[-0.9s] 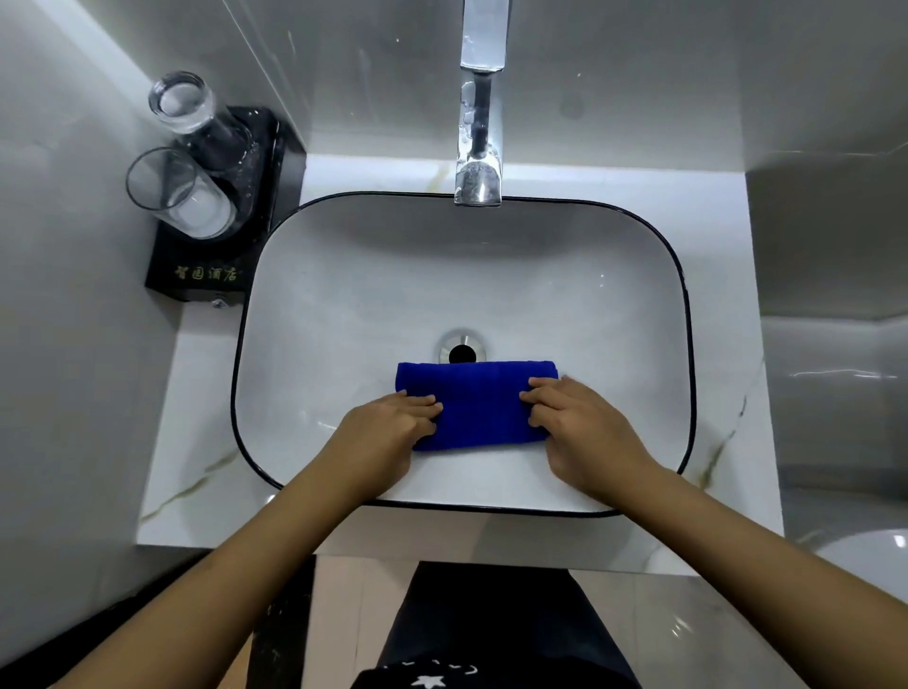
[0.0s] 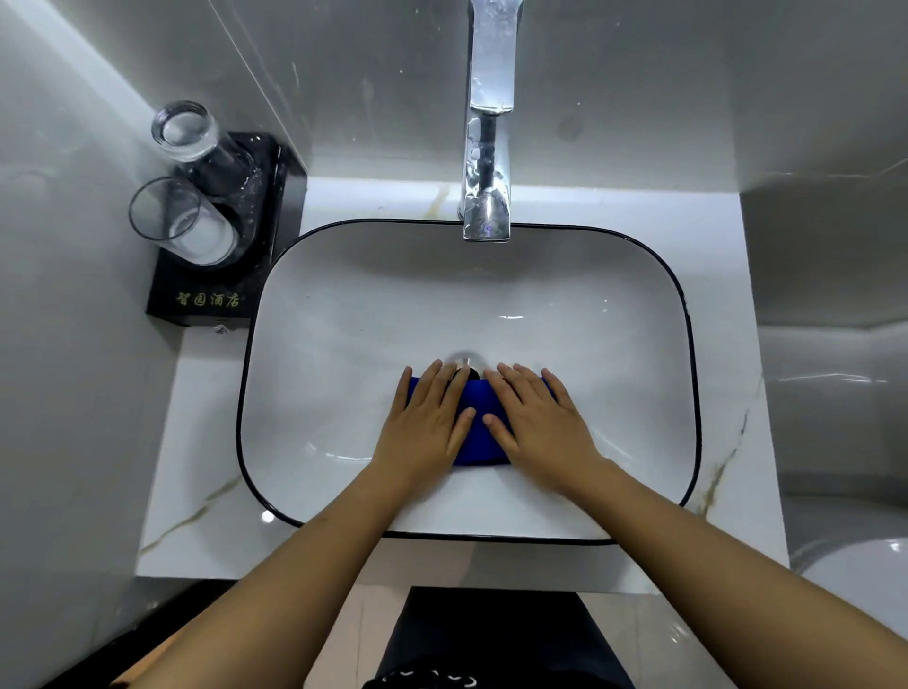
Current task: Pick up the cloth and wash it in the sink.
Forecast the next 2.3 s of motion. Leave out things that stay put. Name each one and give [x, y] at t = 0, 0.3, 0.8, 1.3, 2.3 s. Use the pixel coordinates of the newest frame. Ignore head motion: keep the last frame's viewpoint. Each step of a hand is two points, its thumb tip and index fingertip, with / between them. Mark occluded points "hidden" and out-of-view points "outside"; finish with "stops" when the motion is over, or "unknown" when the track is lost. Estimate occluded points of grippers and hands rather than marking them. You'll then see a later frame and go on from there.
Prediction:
folded blue cloth: [480, 420] [488, 424] [491, 414] [642, 262] [674, 214]
left hand: [470, 409]/[462, 364] [455, 418]/[434, 380] [438, 411]/[444, 391] [588, 261]/[570, 238] [625, 219]/[616, 209]
right hand: [486, 410]/[491, 369] [515, 424]/[526, 377] [540, 423]/[545, 387] [718, 250]/[715, 226] [713, 213]/[718, 207]

